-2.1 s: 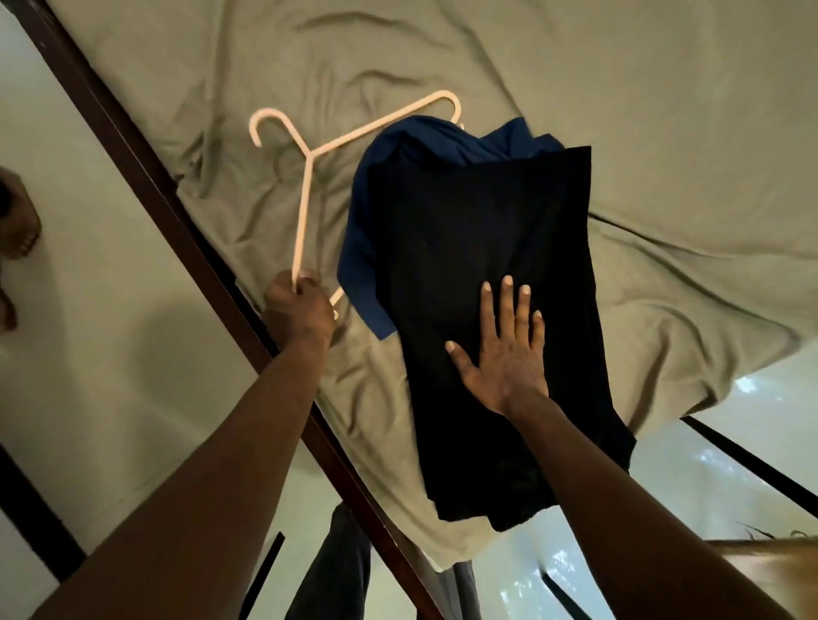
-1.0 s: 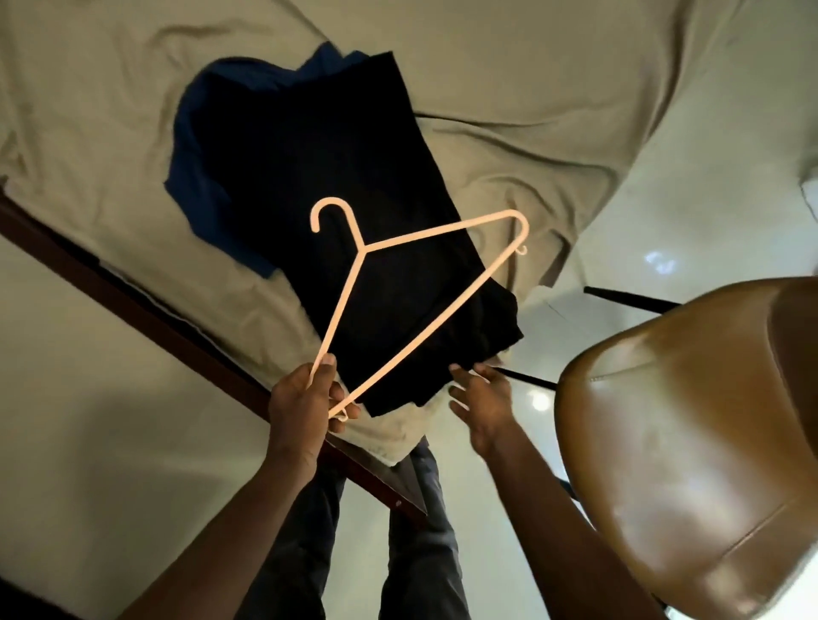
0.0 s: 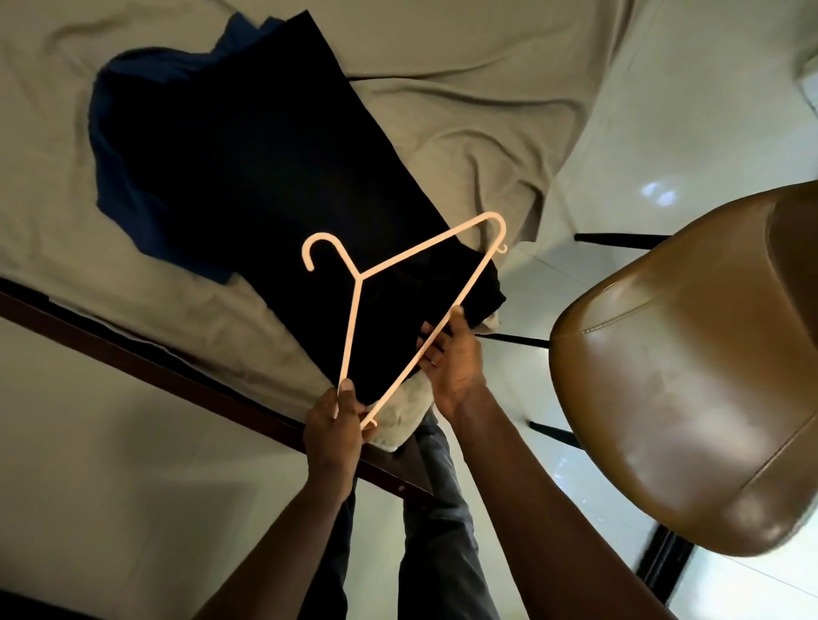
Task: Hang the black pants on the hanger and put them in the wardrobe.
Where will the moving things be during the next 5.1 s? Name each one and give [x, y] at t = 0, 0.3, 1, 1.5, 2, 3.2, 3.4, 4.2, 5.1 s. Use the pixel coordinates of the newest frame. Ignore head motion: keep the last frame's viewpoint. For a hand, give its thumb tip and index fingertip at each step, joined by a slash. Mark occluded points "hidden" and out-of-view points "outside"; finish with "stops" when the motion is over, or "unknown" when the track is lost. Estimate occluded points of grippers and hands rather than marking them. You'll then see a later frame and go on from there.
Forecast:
peach plastic hanger: [387, 299] [401, 301] [345, 247] [358, 224] [314, 204] [235, 90] [181, 39] outside hidden
black pants: [313, 211] [317, 208] [324, 213] [329, 213] [318, 212] [328, 228] [327, 224] [329, 226] outside
left hand: [347, 383]/[363, 403] [354, 383]/[367, 382] [294, 342]/[299, 335] [276, 300]/[287, 296] [226, 273]/[236, 271] [170, 152]/[178, 200] [124, 113]/[139, 172] [68, 37]/[79, 78] unknown
right hand: [452, 308]/[435, 316] [407, 301]/[458, 280] [464, 311]/[490, 298] [429, 280]/[466, 236] [464, 275]/[468, 242] [426, 244]/[441, 240] [422, 240]/[431, 226] [374, 165]/[376, 150] outside

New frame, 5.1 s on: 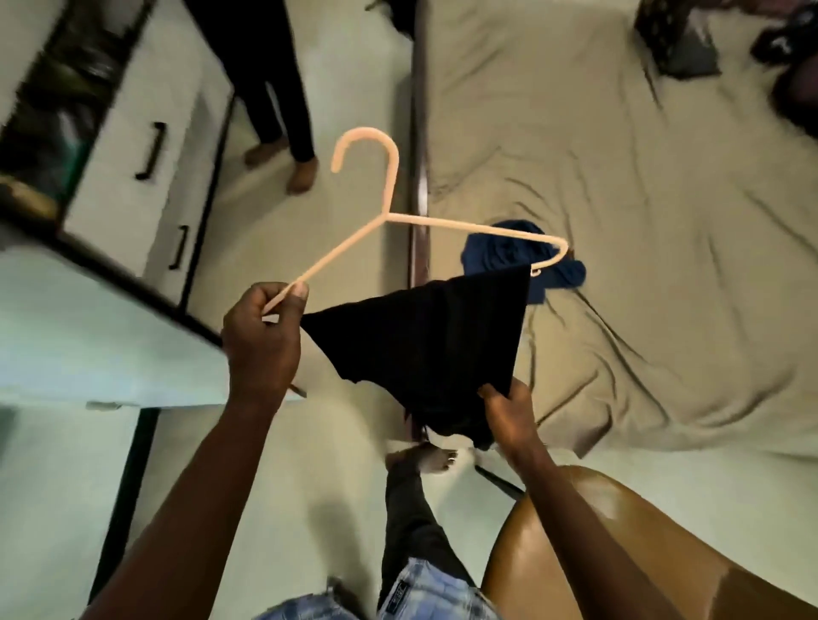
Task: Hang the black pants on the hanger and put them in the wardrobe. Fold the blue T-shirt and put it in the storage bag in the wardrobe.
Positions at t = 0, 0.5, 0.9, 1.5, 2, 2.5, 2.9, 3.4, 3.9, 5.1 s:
peach plastic hanger: [396, 243] outside hidden hidden hidden hidden hidden hidden hidden hidden
black pants: [441, 345] outside outside hidden hidden hidden hidden hidden hidden hidden
right hand: [481, 387]/[476, 382] [61, 605]/[34, 619] unknown

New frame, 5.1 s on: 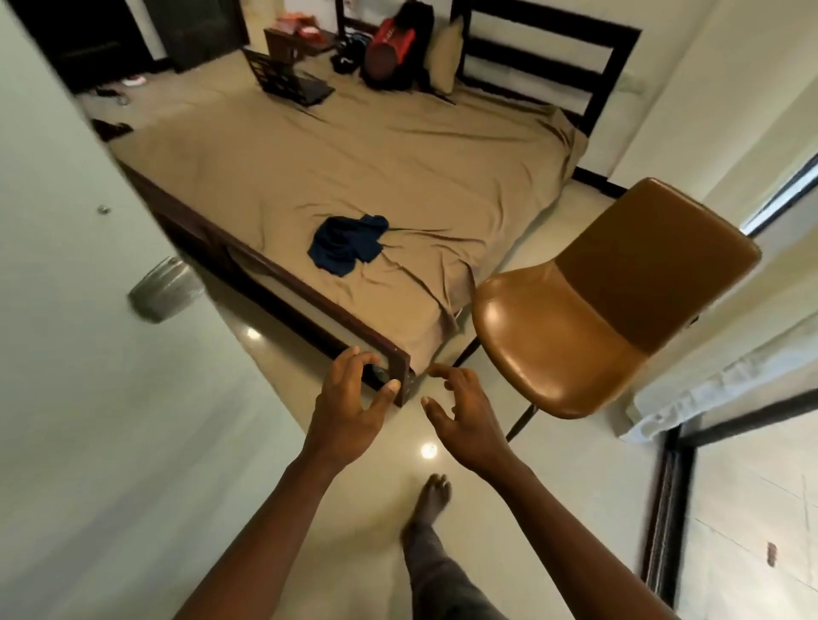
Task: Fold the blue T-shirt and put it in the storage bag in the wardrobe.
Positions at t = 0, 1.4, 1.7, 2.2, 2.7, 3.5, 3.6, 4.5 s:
blue T-shirt: [346, 242] [346, 242] [341, 238] [340, 179] [393, 121] [384, 118] [374, 115] [364, 120]
left hand: [395, 383]/[379, 355] [342, 277]/[335, 260] [343, 280]/[337, 262] [351, 215]/[328, 198] [384, 125]/[386, 116] [395, 107]/[394, 92] [389, 95]/[388, 95] [380, 111]/[377, 115]
right hand: [423, 399]/[429, 371] [361, 256]/[365, 253] [356, 255]/[362, 253] [364, 169]/[367, 181] [410, 87]/[410, 98] [389, 71]/[386, 82] [387, 60]/[387, 80] [407, 103]/[392, 83]

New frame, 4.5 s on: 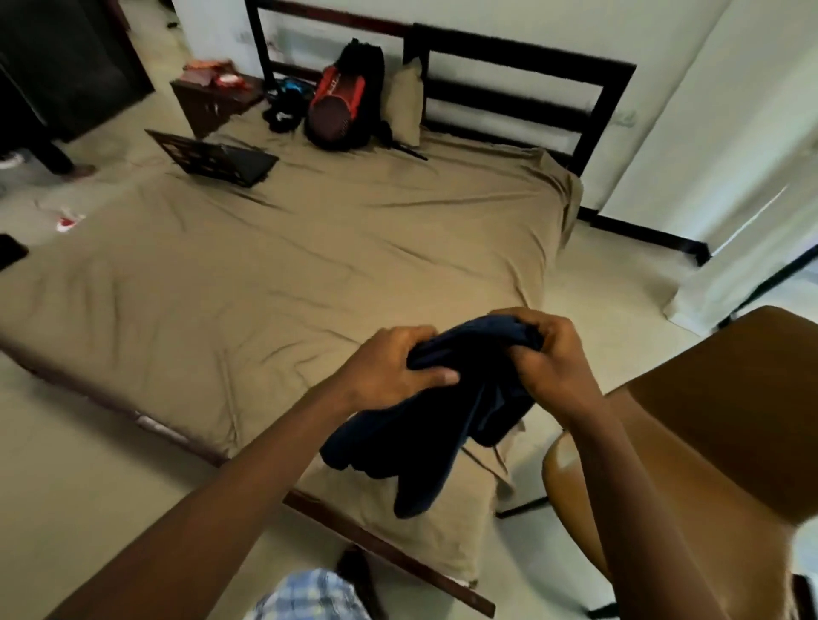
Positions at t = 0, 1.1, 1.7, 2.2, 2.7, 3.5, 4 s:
blue T-shirt: [441, 409] [338, 337] [348, 336] [359, 319] [353, 363] [363, 377] [354, 364]
left hand: [458, 372]/[443, 360] [248, 285]/[249, 285] [271, 277]/[270, 280] [239, 304]/[246, 305] [261, 334]/[265, 334] [259, 344]/[257, 352] [259, 348]/[258, 352]
right hand: [506, 350]/[478, 327] [503, 312]/[503, 278] [609, 346]/[618, 335] [512, 269]/[520, 270] [403, 281]/[417, 277] [359, 332]/[380, 318] [335, 458]/[351, 482]

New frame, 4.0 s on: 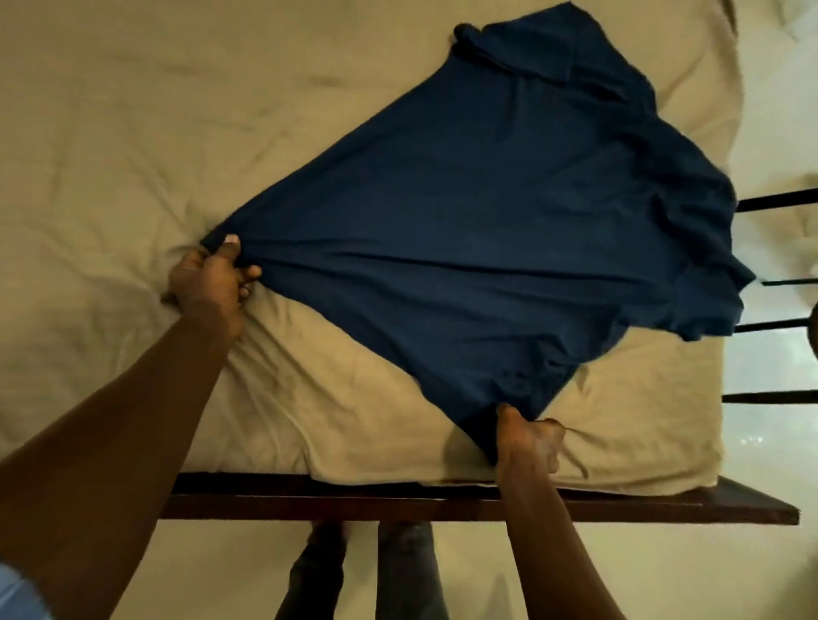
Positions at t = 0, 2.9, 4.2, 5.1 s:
blue T-shirt: [511, 224] [530, 282] [551, 264] [543, 274]
left hand: [230, 237]/[230, 245] [420, 318]/[394, 299] [529, 184]/[519, 129] [526, 188]/[519, 129]
right hand: [501, 401]/[537, 423] [614, 117]/[645, 94] [653, 83]/[646, 93] [597, 91]/[591, 70]

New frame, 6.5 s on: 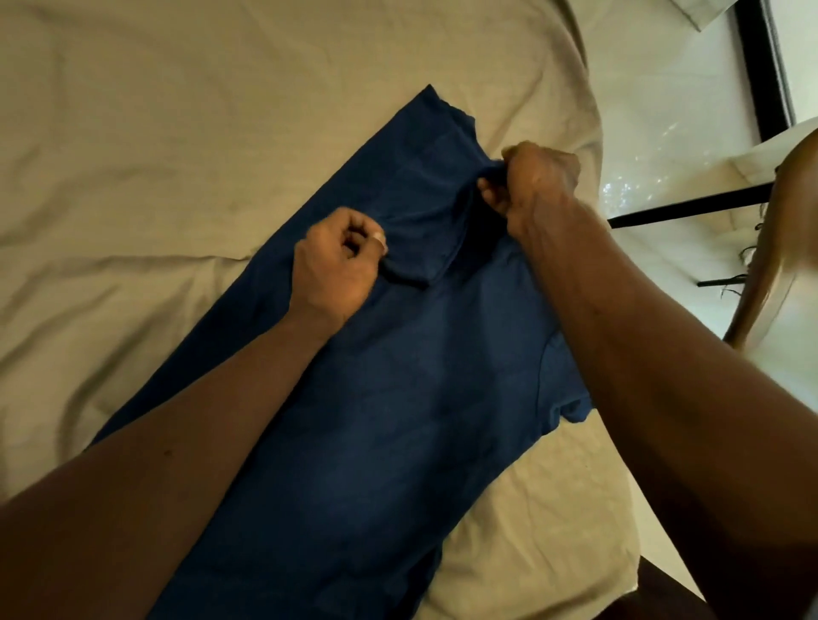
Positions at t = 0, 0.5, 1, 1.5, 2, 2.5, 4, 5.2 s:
blue T-shirt: [371, 377] [375, 366] [378, 365] [373, 369] [366, 374] [346, 413] [369, 423] [331, 341]
left hand: [374, 236]/[377, 239] [388, 219]/[382, 244] [351, 201]/[347, 224] [352, 250]/[322, 216] [382, 528]/[372, 516] [412, 618]/[396, 613] outside [276, 478]/[273, 446]
right hand: [512, 167]/[505, 161] [483, 175]/[479, 156] [447, 193]/[458, 159] [448, 209]/[463, 164] [472, 451]/[506, 416] [543, 387]/[551, 388] [601, 343]/[621, 327] [387, 304]/[418, 234]

